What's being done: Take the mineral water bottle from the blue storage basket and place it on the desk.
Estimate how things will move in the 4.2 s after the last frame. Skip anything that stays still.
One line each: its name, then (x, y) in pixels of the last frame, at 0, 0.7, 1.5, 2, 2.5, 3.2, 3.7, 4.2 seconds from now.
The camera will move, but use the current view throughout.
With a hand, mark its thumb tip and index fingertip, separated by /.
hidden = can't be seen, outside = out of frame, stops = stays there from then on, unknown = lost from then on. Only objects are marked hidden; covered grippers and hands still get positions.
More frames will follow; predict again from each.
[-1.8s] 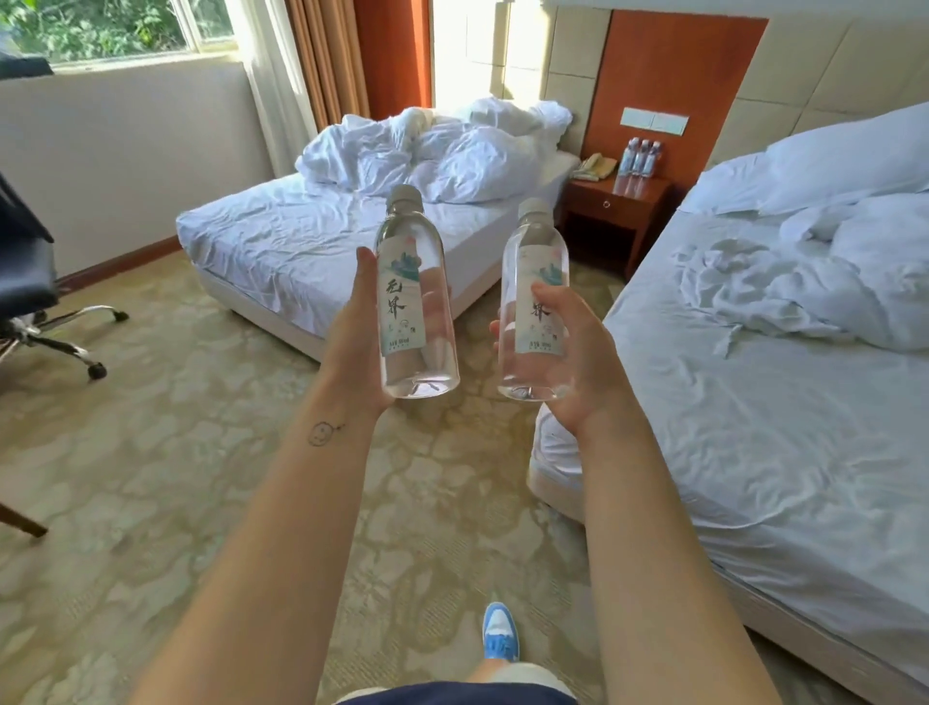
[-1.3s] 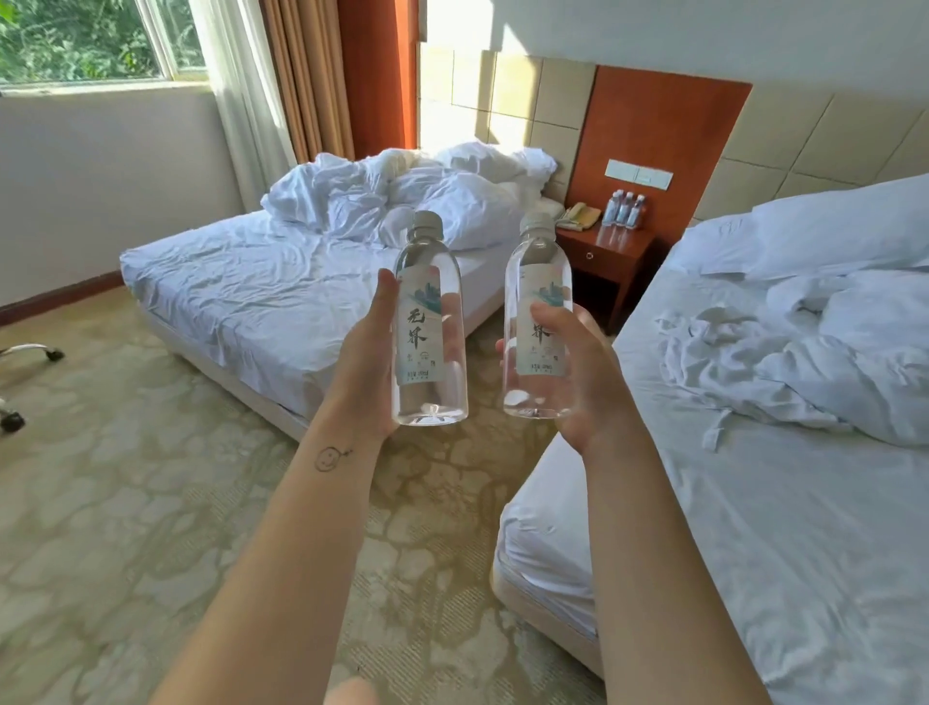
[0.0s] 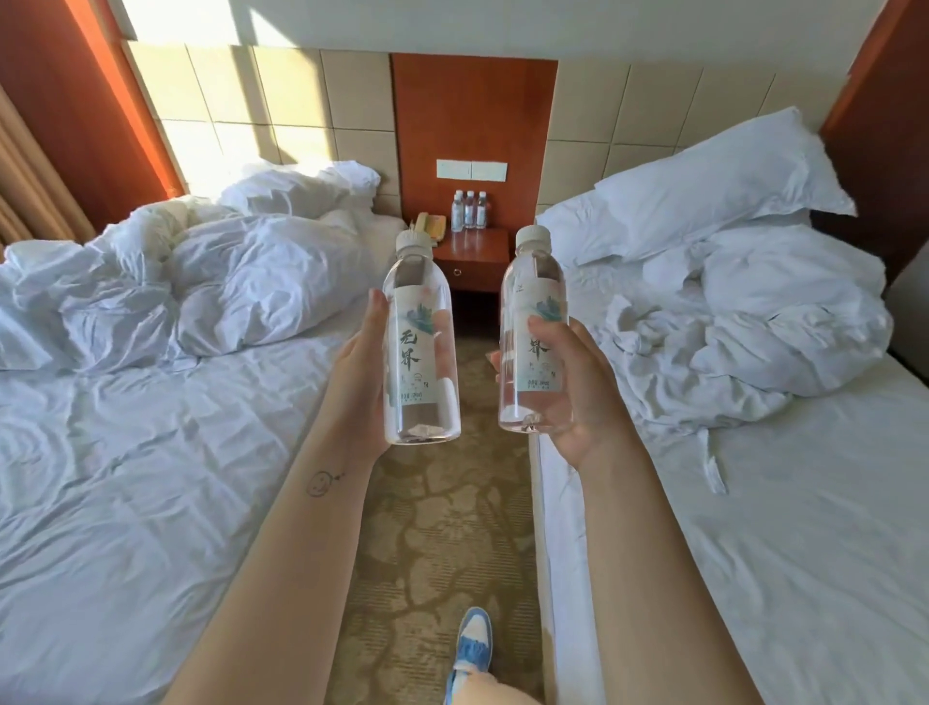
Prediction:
clear water bottle with white cap: (420, 346) (474, 213) (468, 157) (464, 152) (490, 129) (494, 126) (487, 124) (483, 139)
clear water bottle with white cap: (534, 336) (545, 207) (510, 155) (500, 149) (518, 126) (515, 122) (502, 118) (498, 137)
left hand: (384, 290)/(439, 309) (460, 172)/(481, 199) (457, 131)/(474, 146) (455, 130)/(470, 145) (482, 107)/(494, 124) (487, 108)/(496, 121) (481, 108)/(490, 121) (486, 127)/(485, 138)
right hand: (523, 326)/(523, 317) (541, 195)/(540, 200) (506, 147)/(508, 152) (495, 141)/(497, 146) (514, 118)/(515, 125) (513, 114)/(513, 120) (500, 112)/(503, 118) (494, 132)/(499, 136)

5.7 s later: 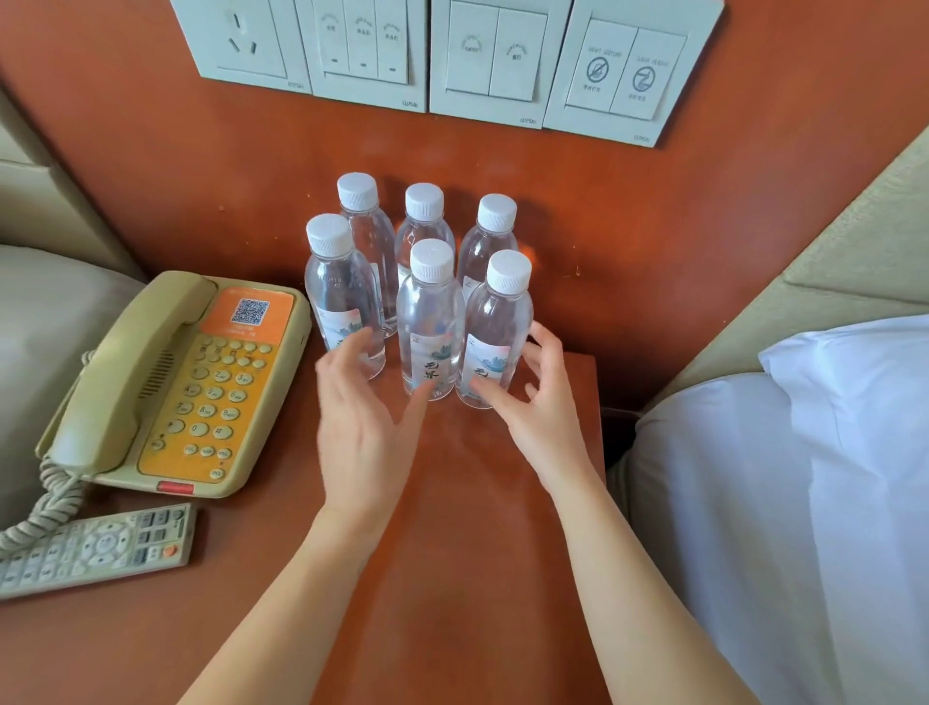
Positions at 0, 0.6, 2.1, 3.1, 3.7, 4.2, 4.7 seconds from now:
clear water bottle with white cap: (431, 329) (414, 315) (414, 316) hidden hidden hidden hidden
clear water bottle with white cap: (495, 336) (475, 323) (476, 322) hidden hidden hidden hidden
left hand: (428, 385)/(363, 334) (408, 366)/(295, 303) (416, 368)/(297, 305) unknown
right hand: (468, 378)/(517, 321) (460, 375)/(490, 329) (451, 380)/(494, 321) unknown

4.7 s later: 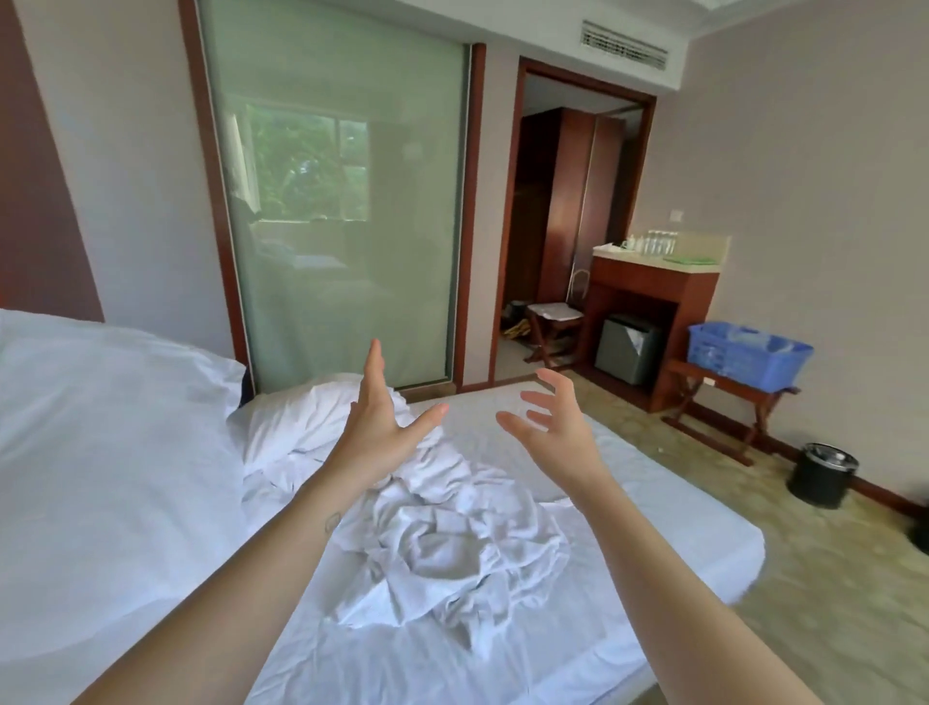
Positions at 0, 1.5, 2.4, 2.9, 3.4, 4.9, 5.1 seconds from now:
left hand: (447, 404)/(377, 336) (633, 417)/(556, 358) (671, 418)/(599, 356) (773, 433)/(704, 372) (874, 449)/(796, 383) (843, 367)/(813, 341) (875, 361)/(844, 337)
right hand: (496, 411)/(537, 369) (653, 424)/(682, 382) (687, 428)/(720, 387) (806, 447)/(842, 406) (902, 463)/outside (895, 382)/(925, 372) outside

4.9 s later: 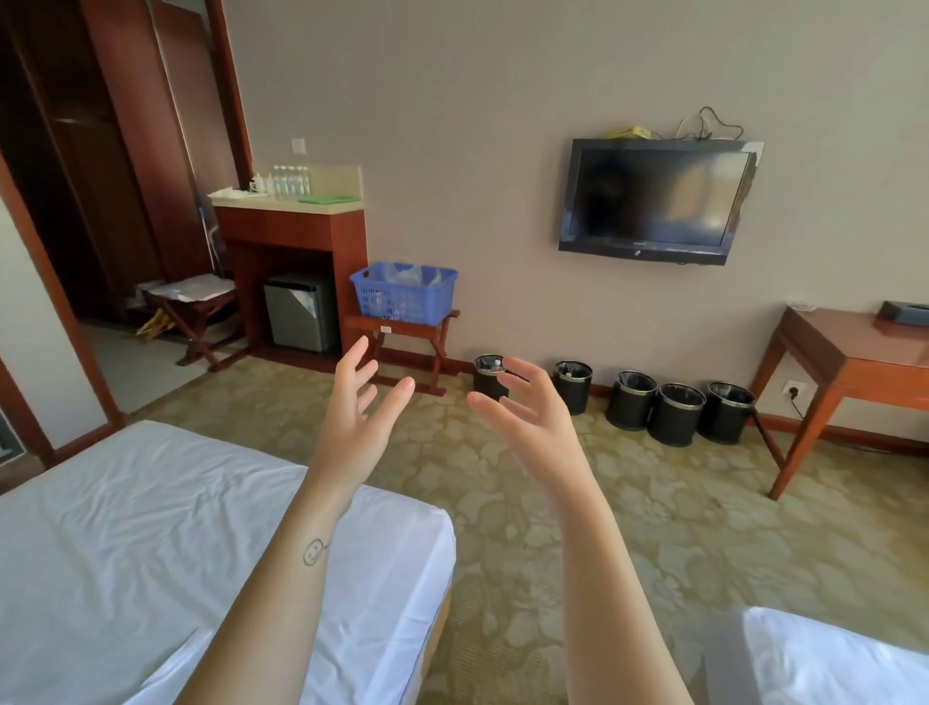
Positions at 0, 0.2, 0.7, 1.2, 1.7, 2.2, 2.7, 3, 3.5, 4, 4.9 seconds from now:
left hand: (407, 377)/(364, 333) (452, 341)/(413, 307) (563, 291)/(530, 267) (554, 287)/(524, 269) (496, 246)/(472, 233) (476, 249)/(454, 237) (473, 227)/(452, 219) (481, 222)/(458, 217) (456, 226)/(436, 219) (407, 220)/(389, 215) (396, 217)/(383, 212)
right hand: (473, 390)/(507, 351) (519, 353)/(544, 321) (607, 305)/(622, 279) (588, 296)/(599, 276) (523, 257)/(537, 239) (496, 253)/(509, 240) (488, 231)/(495, 219) (491, 227)/(496, 216) (472, 228)/(478, 219) (437, 226)/(444, 219) (420, 219)/(427, 213)

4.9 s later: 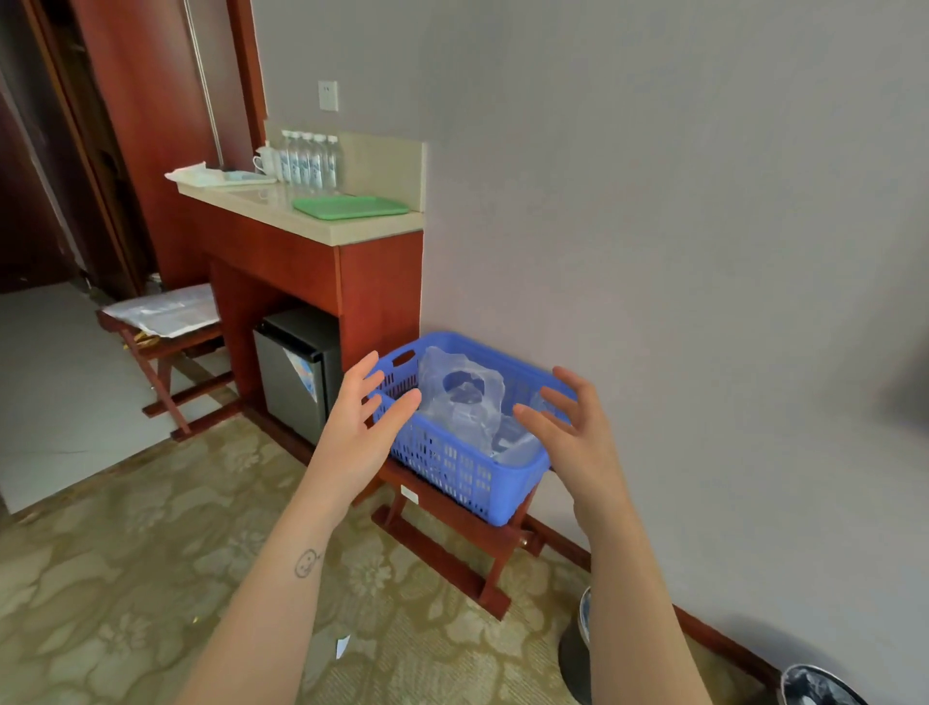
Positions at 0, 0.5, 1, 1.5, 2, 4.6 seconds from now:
left hand: (412, 386)/(375, 344) (450, 328)/(422, 302) (448, 292)/(428, 271) (448, 280)/(440, 263) (481, 351)/(483, 345) (487, 466)/(482, 462)
right hand: (519, 402)/(553, 365) (521, 334)/(546, 309) (501, 303)/(523, 285) (482, 288)/(505, 277) (490, 363)/(499, 357) (496, 452)/(507, 444)

